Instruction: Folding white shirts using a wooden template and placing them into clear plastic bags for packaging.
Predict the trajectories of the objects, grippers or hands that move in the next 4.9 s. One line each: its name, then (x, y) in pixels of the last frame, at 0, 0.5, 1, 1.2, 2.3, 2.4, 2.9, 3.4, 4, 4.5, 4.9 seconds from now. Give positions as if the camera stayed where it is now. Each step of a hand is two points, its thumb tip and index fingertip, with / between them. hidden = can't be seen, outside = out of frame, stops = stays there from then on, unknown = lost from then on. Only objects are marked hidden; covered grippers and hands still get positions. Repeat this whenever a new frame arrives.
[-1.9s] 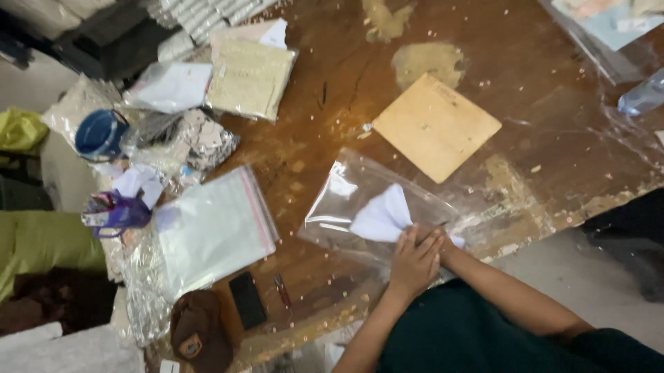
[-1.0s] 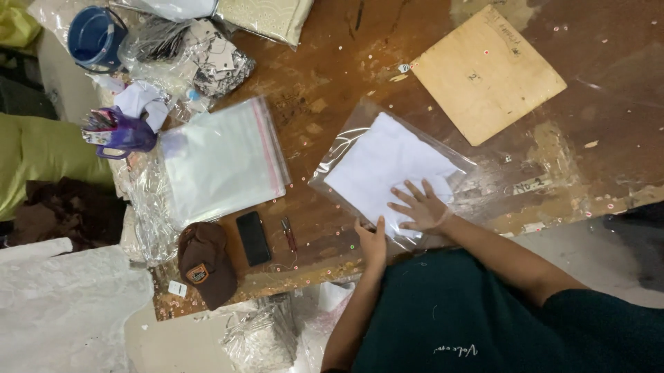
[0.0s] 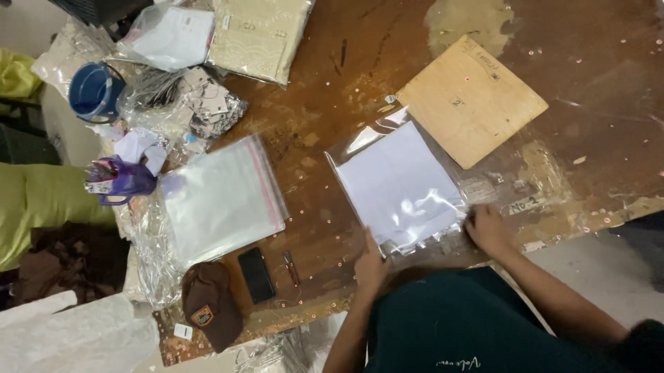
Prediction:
white collared shirt: (398, 186) (388, 176) (383, 178) (383, 178) (383, 178) (383, 178) (383, 178) (383, 178) (383, 178) (385, 211) (399, 243)
clear plastic bag: (400, 189) (397, 188) (393, 181) (389, 181) (388, 183) (388, 182) (387, 182) (390, 183) (397, 187) (389, 210) (400, 233)
left hand: (386, 255)/(363, 224) (375, 255)/(360, 240) (371, 247)/(365, 241) (376, 251)/(376, 247) (362, 241)/(371, 247) (359, 244)/(362, 242) (370, 260)/(369, 257) (357, 234)/(356, 238) (399, 251)/(393, 226) (429, 279)/(416, 251) (449, 282)/(449, 261)
right hand: (464, 219)/(473, 211) (467, 226)/(471, 229) (460, 222)/(466, 209) (431, 239)/(427, 228) (658, 211)/(662, 202) (607, 208)/(626, 195) (471, 222)/(453, 216) (456, 203)/(457, 207) (423, 244)/(418, 214) (421, 206)/(423, 176) (376, 204)/(376, 200)

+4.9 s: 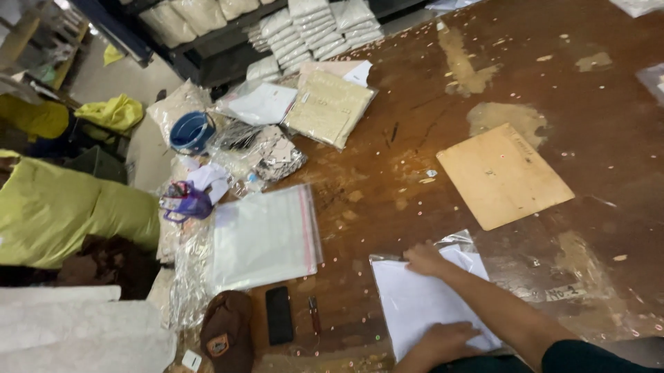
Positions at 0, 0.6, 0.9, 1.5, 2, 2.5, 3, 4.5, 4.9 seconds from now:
left hand: (482, 352)/(482, 334) (454, 310)/(450, 298) (465, 328)/(450, 291) (474, 355)/(468, 316) outside outside outside outside outside
right hand: (410, 265)/(410, 262) (464, 198)/(458, 193) (458, 327)/(447, 296) (466, 343)/(462, 315) outside outside outside outside outside

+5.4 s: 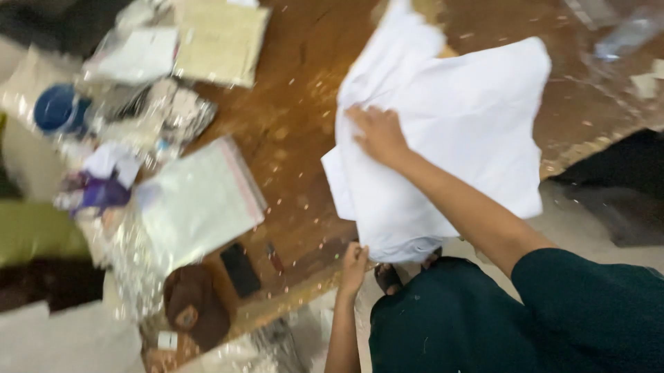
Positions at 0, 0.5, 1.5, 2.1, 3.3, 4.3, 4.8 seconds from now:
white collared shirt: (436, 150) (364, 193) (383, 183) stops
square wooden template board: (411, 72) (411, 72) (411, 72) (411, 72) (405, 58) (328, 219) (327, 217)
left hand: (366, 248)/(367, 249) (333, 240)/(320, 230) (346, 228)/(331, 214) (346, 220)/(331, 205) (343, 220)/(327, 206) (303, 262)/(292, 259) (305, 263)/(293, 260)
right hand: (362, 135)/(350, 117) (418, 197)/(419, 179) (416, 204)/(422, 185) (466, 123)/(478, 113) (480, 34)/(480, 45) (364, 238)/(361, 222) (385, 248)/(375, 232)

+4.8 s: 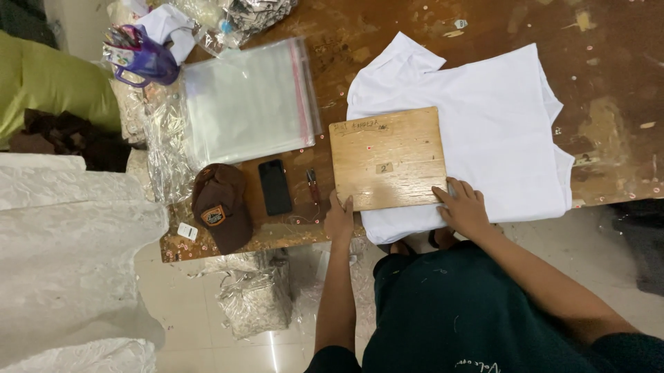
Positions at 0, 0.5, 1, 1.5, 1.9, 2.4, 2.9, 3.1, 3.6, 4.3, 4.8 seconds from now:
white collared shirt: (459, 143) (459, 143) (459, 140) (474, 125) (477, 128) (474, 122) (475, 126) (475, 126) (470, 127) stops
left hand: (351, 198)/(338, 191) (341, 224)/(337, 227) (405, 241)/(398, 239) (377, 189)/(386, 180) (423, 207)/(421, 187) (444, 187)/(445, 167) (454, 186)/(452, 165) stops
right hand: (440, 209)/(434, 190) (516, 215)/(525, 201) (541, 207)/(516, 209) (553, 174)/(553, 169) (466, 207)/(464, 187) (486, 156)/(497, 144) (592, 124)/(594, 122) (588, 143)/(603, 131) (506, 150)/(507, 149) (538, 170)/(537, 144) (563, 155)/(581, 136)

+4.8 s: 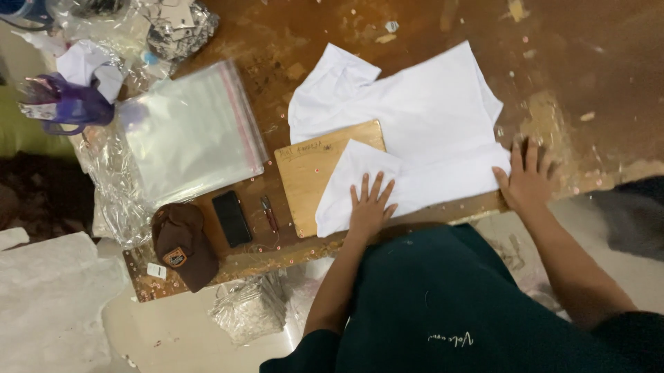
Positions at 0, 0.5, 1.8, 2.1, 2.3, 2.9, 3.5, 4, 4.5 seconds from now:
white collared shirt: (405, 138) (403, 136) (406, 161) (406, 163) (407, 167) (407, 167) (398, 164) (382, 163) (342, 181)
square wooden template board: (326, 174) (326, 174) (326, 174) (326, 174) (326, 174) (326, 174) (326, 174) (326, 174) (288, 194)
left hand: (397, 206)/(393, 182) (331, 109)/(323, 96) (347, 212)/(352, 211) (340, 159)/(330, 145) (337, 153)/(319, 138) (335, 152)/(314, 139) (486, 197)/(476, 163) (436, 203)/(434, 178) (326, 234)/(329, 229)
right hand: (495, 169)/(515, 144) (451, 83)/(443, 62) (488, 134)/(488, 127) (437, 125)/(444, 101) (435, 131)/(450, 104) (456, 126)/(481, 99) (473, 101)/(482, 72) (413, 95)/(409, 91) (300, 164)/(288, 153)

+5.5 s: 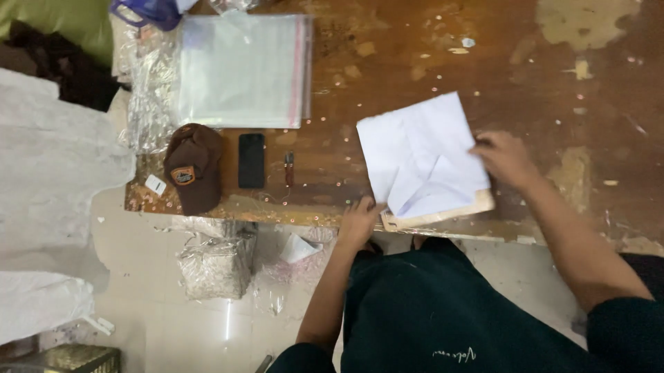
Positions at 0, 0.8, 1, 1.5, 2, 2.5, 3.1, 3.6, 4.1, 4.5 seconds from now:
white collared shirt: (421, 157) (424, 156) (423, 156) (434, 155) (434, 155) (434, 155) (434, 155) (434, 165) (441, 153) (435, 162)
square wooden template board: (441, 212) (437, 216) (435, 217) (444, 211) (469, 241) (551, 274) (588, 111) stops
left hand: (372, 218)/(381, 209) (391, 195)/(385, 194) (392, 196)/(387, 195) (397, 162)/(399, 146) (414, 160)/(414, 141) (431, 175)/(431, 154) (427, 188)/(417, 177) (420, 185)/(397, 179) (433, 172)/(429, 141) (382, 143)/(384, 138)
right hand: (487, 158)/(480, 152) (476, 170)/(486, 167) (486, 170)/(496, 166) (448, 214)/(446, 217) (490, 284)/(487, 284) (577, 326)/(576, 324) (526, 157)/(531, 149) (479, 159)/(483, 154) (448, 150)/(446, 151) (428, 160)/(439, 163)

